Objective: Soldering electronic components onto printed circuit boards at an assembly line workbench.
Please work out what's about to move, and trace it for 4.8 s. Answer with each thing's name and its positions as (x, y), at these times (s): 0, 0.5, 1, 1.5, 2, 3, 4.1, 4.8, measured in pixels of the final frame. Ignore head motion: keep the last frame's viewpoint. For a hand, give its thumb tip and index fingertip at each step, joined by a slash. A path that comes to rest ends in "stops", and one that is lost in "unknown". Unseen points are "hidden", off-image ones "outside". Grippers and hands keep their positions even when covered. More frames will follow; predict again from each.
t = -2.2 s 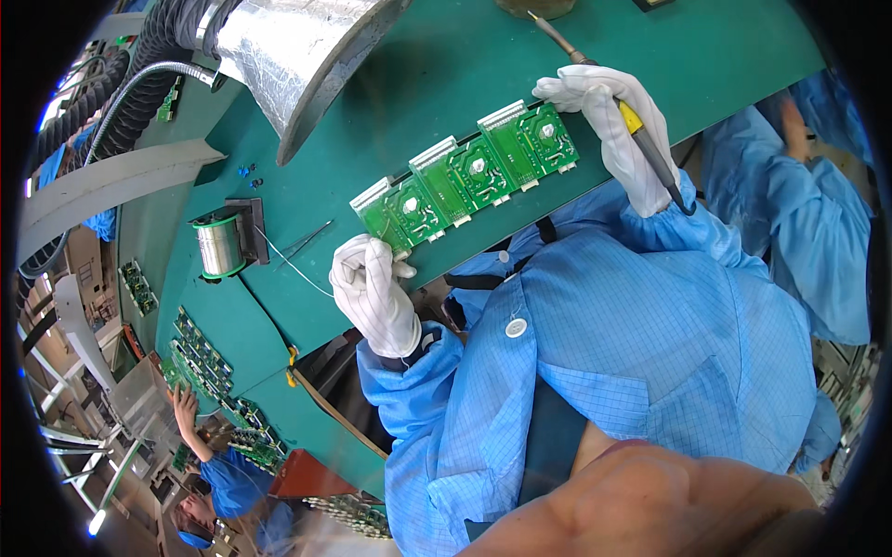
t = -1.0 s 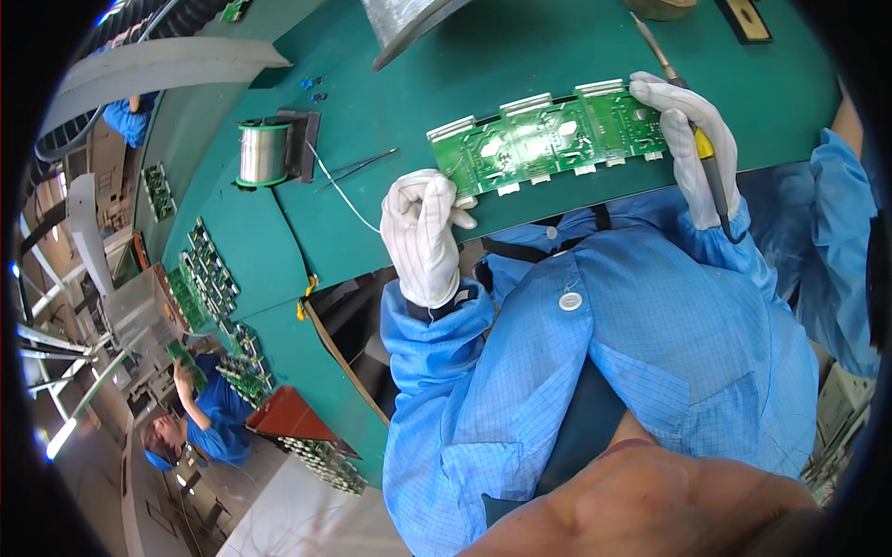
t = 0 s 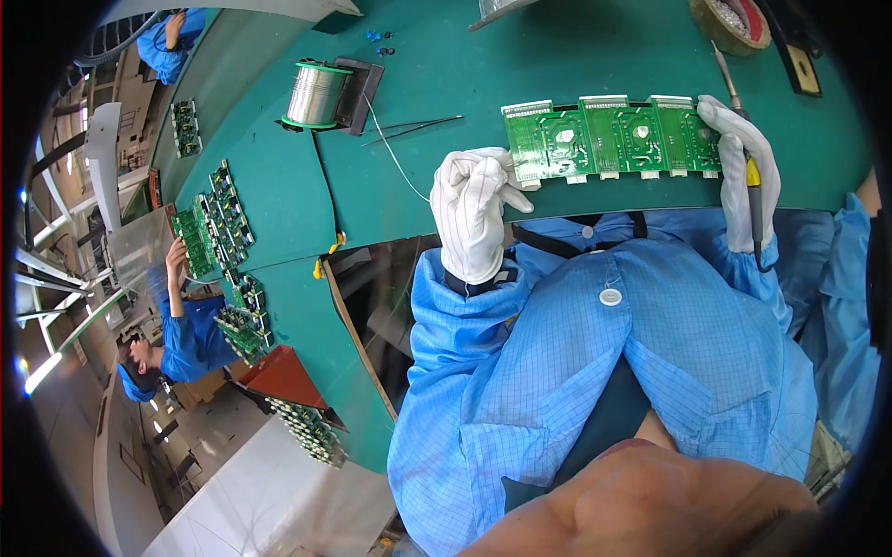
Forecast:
green three-section circuit board panel: (613, 139) (610, 138) (618, 138) (614, 137) (618, 136) (621, 120) (614, 141) (616, 139)
soldering iron with yellow and black handle: (750, 167) (748, 168) (734, 175) (736, 179) (745, 185) (739, 161) (734, 186) (738, 189)
thin silver solder wire: (407, 180) (405, 179) (412, 182) (407, 183) (404, 178) (391, 142) (409, 171) (413, 172)
left hand: (483, 159)/(500, 158) (484, 157)/(497, 156) (495, 152)/(506, 156) (492, 158)/(503, 159) (485, 156)/(494, 154) (434, 146)/(448, 138) (493, 149)/(490, 178) (505, 149)/(500, 179)
right hand: (725, 135)/(711, 110) (719, 137)/(713, 113) (683, 185)/(696, 125) (684, 177)/(699, 126) (686, 188)/(710, 129) (694, 171)/(701, 111) (683, 207)/(698, 135) (680, 208)/(702, 136)

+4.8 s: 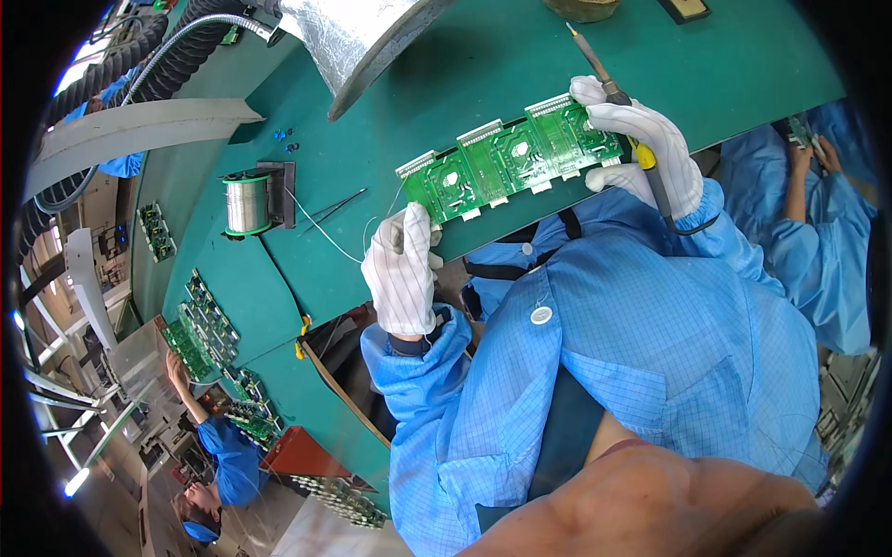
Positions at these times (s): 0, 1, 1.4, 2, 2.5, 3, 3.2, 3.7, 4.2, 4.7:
green three-section circuit board panel: (507, 157) (486, 171) (493, 166) (485, 169) (467, 185) (334, 346) (297, 354) (247, 331) (265, 311) (256, 310)
soldering iron with yellow and black handle: (643, 153) (646, 142) (643, 142) (644, 141) (657, 139) (626, 153) (620, 131) (617, 132) (610, 134) (609, 135)
thin silver solder wire: (341, 249) (342, 244) (329, 237) (352, 244) (389, 229) (383, 235) stops
left hand: (412, 204)/(422, 230) (387, 205)/(414, 211) (359, 211)/(375, 201) (404, 197)/(399, 179) (425, 194)/(392, 157) (309, 285)/(302, 226) (265, 347)/(247, 305) (265, 371)/(259, 361) (274, 338)/(264, 353) (286, 337)/(264, 335)
right hand: (592, 197)/(587, 119) (595, 182)/(593, 104) (598, 180)/(591, 99) (594, 180)/(591, 104) (602, 148)/(595, 78) (606, 167)/(578, 105) (595, 124)/(564, 86) (582, 115)/(552, 96) (574, 118)/(548, 102) (572, 122)/(547, 107)

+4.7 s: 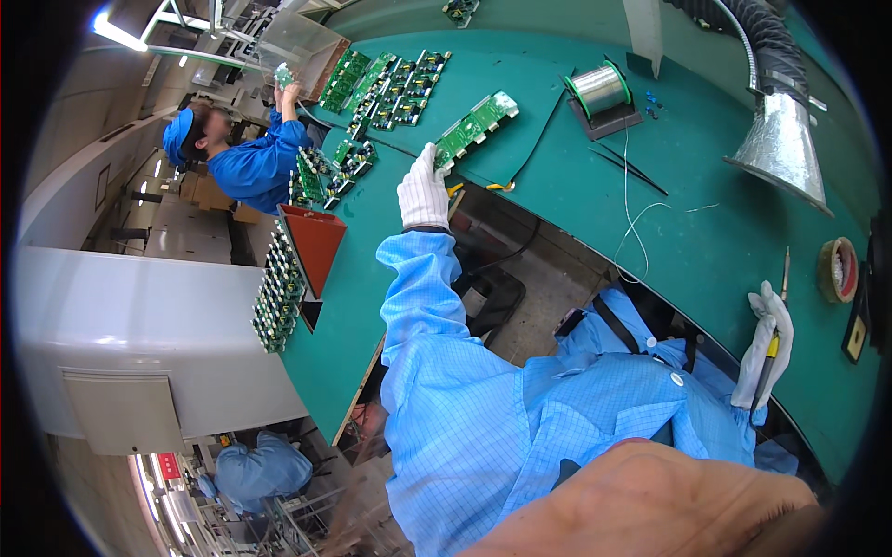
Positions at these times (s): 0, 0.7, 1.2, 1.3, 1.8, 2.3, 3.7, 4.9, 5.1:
green three-section circuit board panel: (474, 128) (468, 104) (463, 91) (459, 78) (453, 81) stops
green three-section circuit board panel: (461, 10) (461, 10) (461, 10) (461, 10) (461, 10) outside (385, 46) (813, 310) (815, 314)
soldering iron with yellow and black handle: (774, 345) (770, 348) (762, 343) (764, 346) (754, 340) (746, 351) (755, 342) (776, 403) (784, 413)
left hand: (442, 169)/(432, 146) (432, 125)/(431, 129) (471, 112)/(477, 99) (463, 103)/(471, 92) (465, 60)/(460, 53) (463, 3)/(448, 8) (351, 107)/(335, 81) (762, 345)/(764, 355) (758, 320)/(752, 315)
right hand: (770, 317)/(768, 294) (765, 317)/(767, 293) (757, 315)/(757, 297) (757, 319)/(756, 299) (745, 313)/(744, 301) (743, 325)/(747, 309) (739, 321)/(747, 314) (766, 380)/(795, 356) (785, 378)/(802, 365)

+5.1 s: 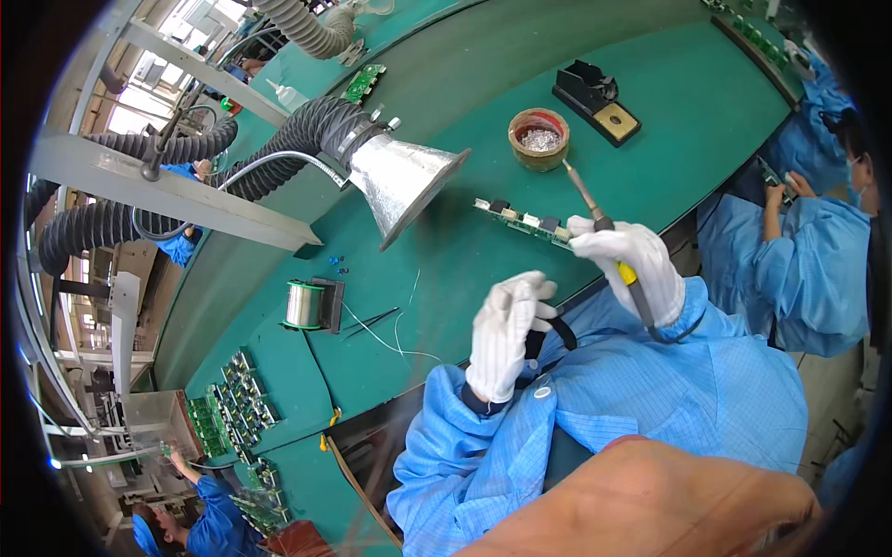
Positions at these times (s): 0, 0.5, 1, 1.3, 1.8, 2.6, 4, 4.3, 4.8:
green three-section circuit board panel: (532, 224) (518, 282) (511, 256) (512, 269) (520, 268) (544, 244) (513, 271) (519, 274) (521, 273)
soldering iron with yellow and black handle: (626, 270) (611, 268) (617, 236) (620, 241) (633, 239) (643, 217) (650, 257) (652, 264) (653, 252)
left hand: (521, 285)/(529, 274) (476, 294)/(445, 266) (457, 298)/(447, 288) (492, 309)/(442, 271) (474, 309)/(463, 282) (500, 302)/(502, 263) (470, 321)/(456, 304) (477, 324)/(461, 317) (482, 320)/(470, 309)
right hand: (595, 259)/(583, 244) (578, 279)/(565, 261) (580, 272)/(576, 222) (583, 254)/(579, 226) (591, 250)/(592, 220) (606, 219)/(611, 193) (611, 244)/(614, 228) (616, 248)/(619, 237) (618, 241)/(624, 230)

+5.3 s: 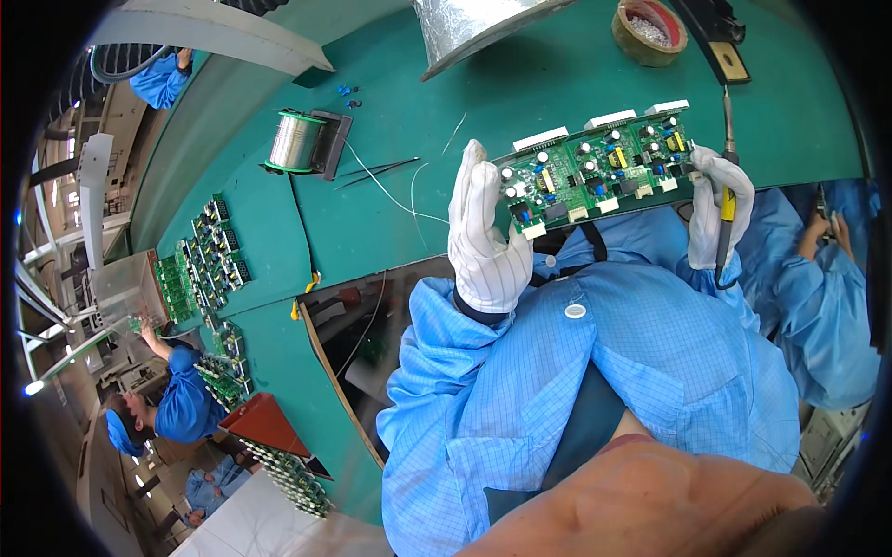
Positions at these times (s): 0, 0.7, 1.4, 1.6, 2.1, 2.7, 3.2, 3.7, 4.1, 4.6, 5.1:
green three-section circuit board panel: (596, 168) (585, 164) (603, 153) (603, 152) (610, 167) (598, 140) (593, 142) (590, 129) (578, 103) stops
soldering iron with yellow and black handle: (728, 203) (726, 216) (736, 180) (735, 180) (742, 174) (715, 143) (707, 153) (711, 133) (711, 143) (623, 115) (611, 171)
thin silver solder wire: (410, 210) (410, 210) (410, 210) (410, 210) (410, 210) (410, 210) (403, 192) (393, 177) (389, 165) (395, 167) (394, 172)
left hand: (513, 204)/(478, 163) (515, 201)/(453, 148) (543, 180)/(515, 141) (542, 177)/(517, 136) (534, 173)/(504, 152) (457, 145)/(429, 129) (504, 167)/(495, 153) (488, 150)/(485, 143) (478, 126)/(473, 129) (488, 131)/(487, 136) (479, 136)/(476, 145)
right hand: (696, 172)/(713, 164) (691, 181)/(707, 175) (697, 156)/(715, 137) (700, 155)/(715, 135) (705, 146)/(717, 125) (679, 116)/(686, 92) (673, 127)/(677, 107) (680, 109)/(674, 78) (670, 109)/(663, 84) (576, 101)/(565, 81) (561, 161)/(554, 146)

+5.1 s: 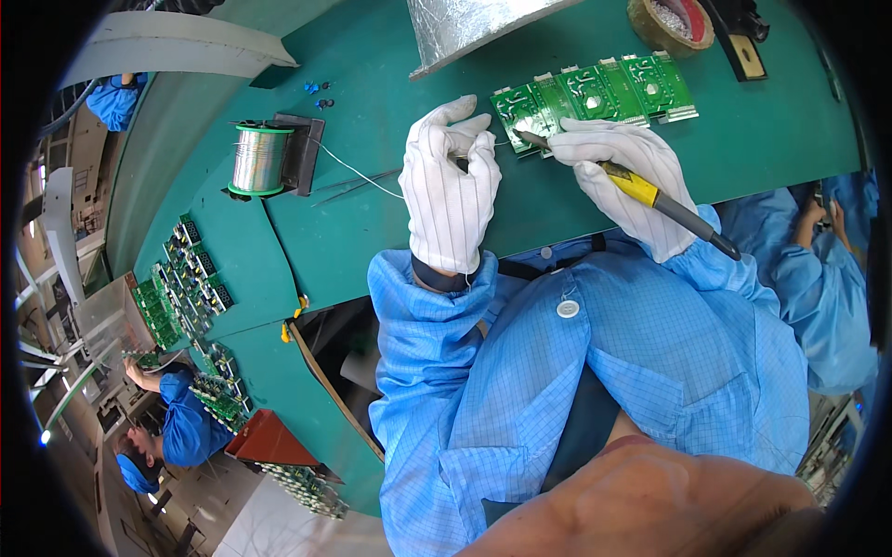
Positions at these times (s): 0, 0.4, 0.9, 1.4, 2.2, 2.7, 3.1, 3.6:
green three-section circuit board panel: (594, 102) (594, 102) (594, 102) (594, 102) (569, 111) (560, 119) (554, 121) (553, 122)
soldering iron with yellow and black handle: (631, 184) (625, 184) (667, 166) (722, 164) (720, 166) (723, 181) (745, 155) (718, 152)
thin silver solder wire: (379, 187) (382, 189) (380, 185) (380, 182) (368, 174) (357, 172) stops
left hand: (474, 135)/(471, 146) (482, 132)/(474, 140) (487, 135)/(474, 142) (487, 136)/(480, 148) (455, 117)/(451, 138) (437, 121)/(435, 127) (443, 121)/(429, 117) (441, 120)/(429, 112)
right hand: (575, 170)/(567, 152) (569, 169)/(562, 153) (621, 136)/(602, 119) (695, 120)/(668, 92) (704, 136)/(666, 100) (711, 153)/(682, 110) (742, 126)/(698, 71) (699, 111)/(653, 80)

